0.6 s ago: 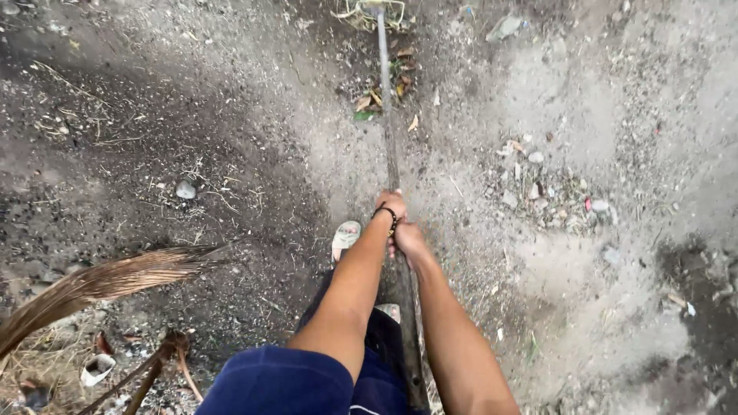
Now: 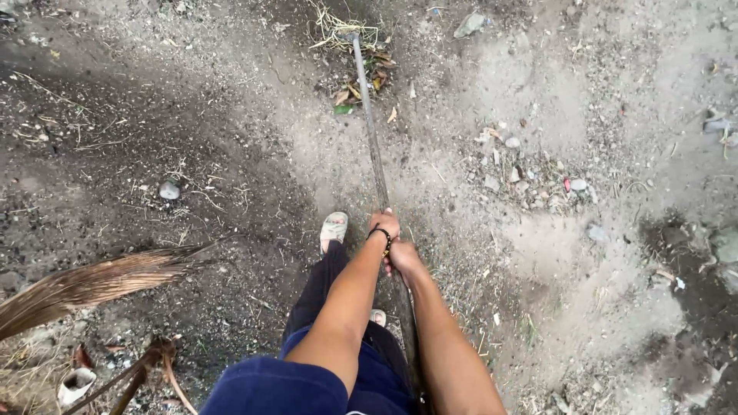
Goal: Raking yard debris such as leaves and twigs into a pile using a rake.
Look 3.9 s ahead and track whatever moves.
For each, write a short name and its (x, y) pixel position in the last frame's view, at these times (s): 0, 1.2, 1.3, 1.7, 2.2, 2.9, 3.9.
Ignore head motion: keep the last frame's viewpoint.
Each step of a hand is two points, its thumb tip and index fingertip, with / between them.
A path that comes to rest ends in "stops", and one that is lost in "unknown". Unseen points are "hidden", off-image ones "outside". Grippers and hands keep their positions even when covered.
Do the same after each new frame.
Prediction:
long-handled rake: (379, 184) (407, 200) (397, 169) (355, 124) (367, 123) (468, 174) (498, 139)
small pile of leaves and twigs: (364, 81) (371, 109) stops
left hand: (390, 209)/(386, 217) (420, 236)/(423, 243) (416, 199)/(419, 207) (379, 155)/(374, 155) (398, 151)/(393, 157) (495, 201)/(490, 205) (515, 169)/(511, 174)
right hand: (395, 236)/(383, 252) (438, 271)/(430, 293) (431, 230)/(425, 254) (382, 168)/(378, 184) (411, 170)/(410, 189) (539, 224)/(544, 241) (558, 192)/(565, 216)

